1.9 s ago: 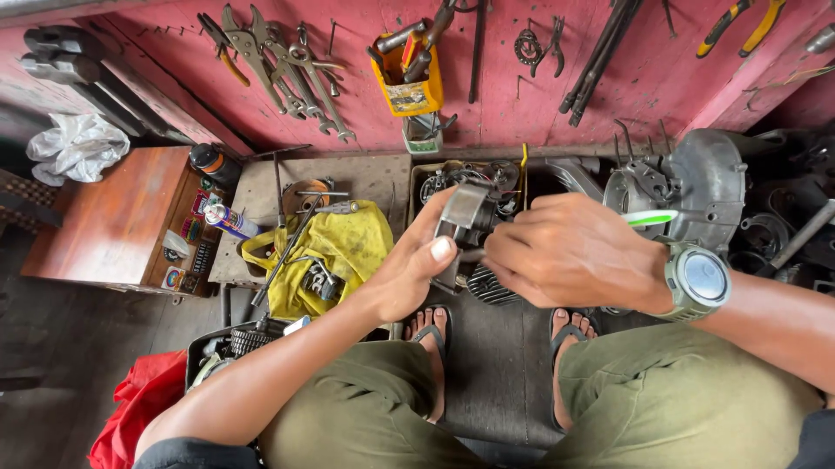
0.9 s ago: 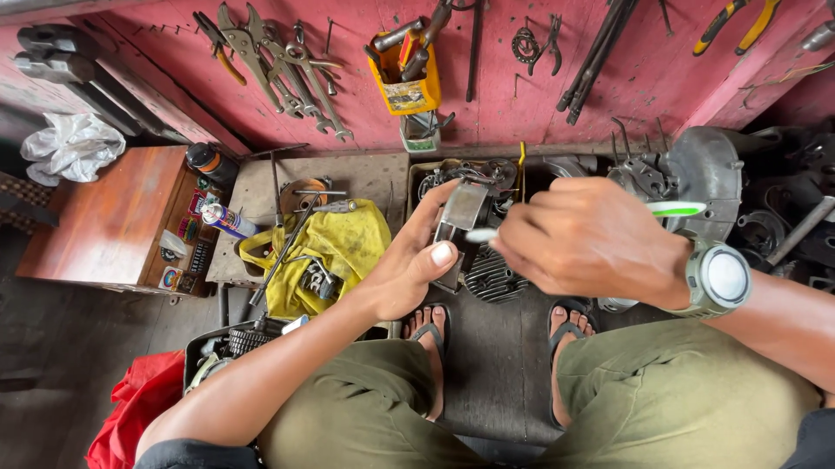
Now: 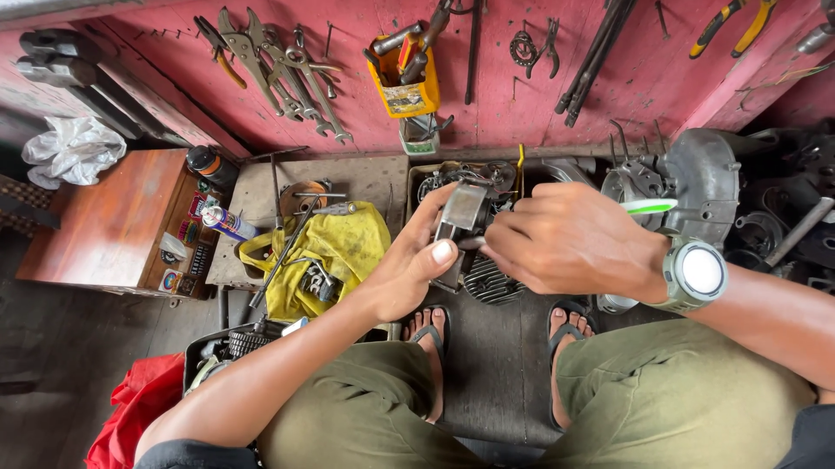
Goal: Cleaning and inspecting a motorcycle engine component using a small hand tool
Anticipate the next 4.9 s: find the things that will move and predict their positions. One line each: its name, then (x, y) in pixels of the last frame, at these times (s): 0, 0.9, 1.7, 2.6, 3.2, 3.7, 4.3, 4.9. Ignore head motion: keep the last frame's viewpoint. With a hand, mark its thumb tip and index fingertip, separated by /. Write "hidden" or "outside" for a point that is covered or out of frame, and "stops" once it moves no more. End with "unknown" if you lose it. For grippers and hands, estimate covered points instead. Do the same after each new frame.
green and white toothbrush: (643, 207) (644, 216) (688, 202) (638, 213) stops
right hand: (488, 251)/(507, 244) (489, 253)/(508, 249) (503, 226)/(546, 230) (491, 262)/(511, 256) (480, 248)/(517, 245) (478, 257)/(516, 250) (483, 243)/(516, 240) (481, 244)/(515, 242)

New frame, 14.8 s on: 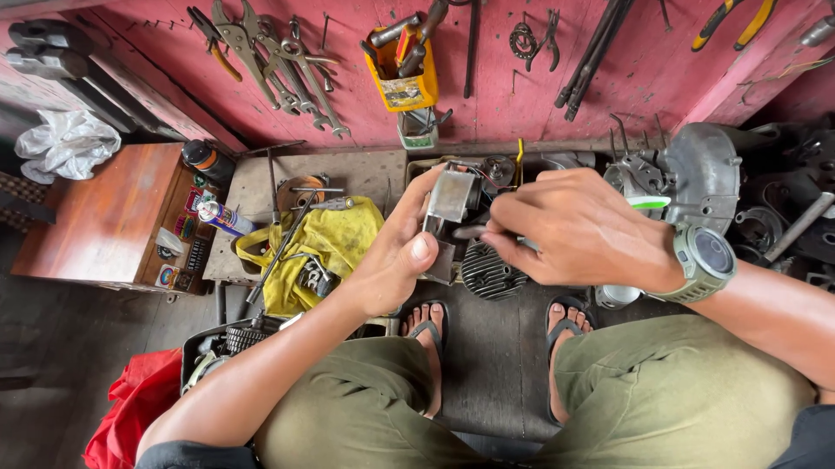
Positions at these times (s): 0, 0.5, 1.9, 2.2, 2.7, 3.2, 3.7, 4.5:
metal engine component: (450, 211) (449, 210) (452, 217) (463, 219) (468, 220) (472, 220) stops
left hand: (426, 243)/(458, 170) (424, 244)/(462, 167) (429, 259)/(457, 166) (443, 265)/(466, 168) (448, 269)/(467, 171) (462, 265)/(467, 167) (465, 270)/(470, 168) (467, 270)/(472, 170)

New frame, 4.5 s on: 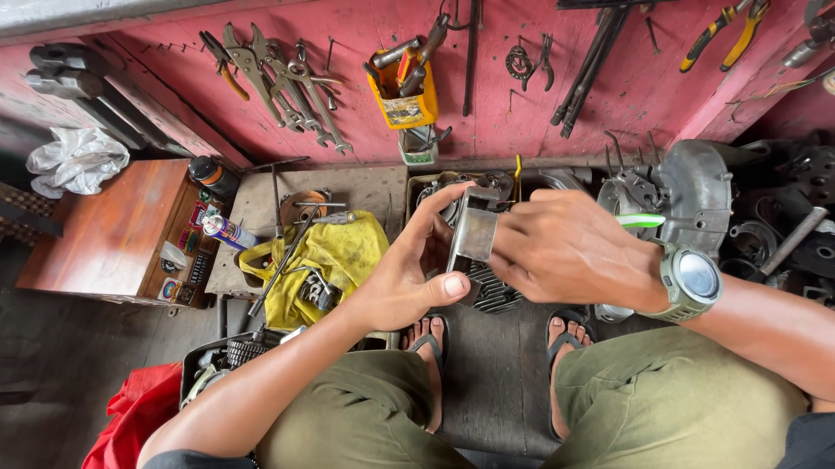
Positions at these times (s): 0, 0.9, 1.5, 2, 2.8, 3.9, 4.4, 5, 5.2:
left hand: (465, 281)/(470, 186) (459, 275)/(466, 186) (459, 272)/(467, 188) (456, 269)/(465, 188) (449, 263)/(462, 189) (450, 263)/(463, 189) (448, 264)/(466, 190) (442, 263)/(463, 189) (446, 257)/(462, 185)

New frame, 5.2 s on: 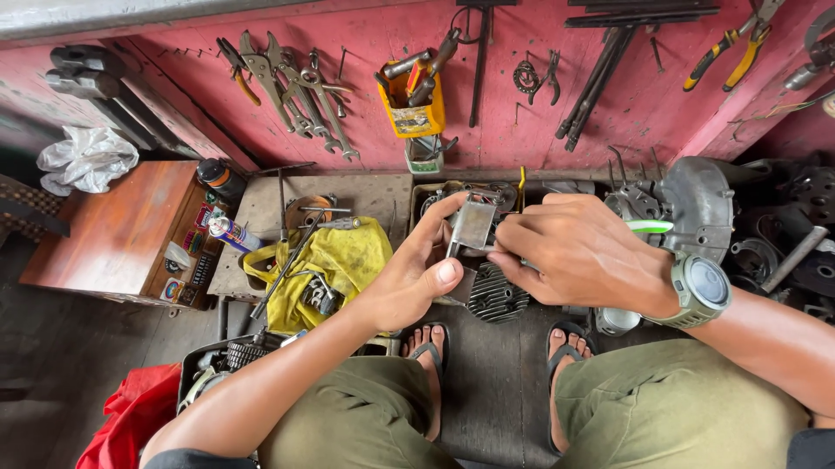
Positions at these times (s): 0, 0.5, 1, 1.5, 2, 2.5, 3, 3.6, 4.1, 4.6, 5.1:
left hand: (453, 262)/(469, 193) (454, 264)/(468, 195) (453, 263)/(469, 193) (453, 260)/(469, 192) (457, 267)/(472, 195) (455, 264)/(471, 193) (454, 265)/(469, 190) (457, 266)/(476, 184) (452, 269)/(473, 180) (450, 279)/(476, 181) (453, 278)/(469, 177)
right hand: (499, 252)/(514, 249) (501, 252)/(516, 247) (497, 257)/(510, 254) (494, 259)/(510, 254) (495, 259)/(509, 259) (496, 262)/(506, 263) (494, 269)/(507, 263) (497, 264)/(510, 263) (499, 267)/(511, 264) stops

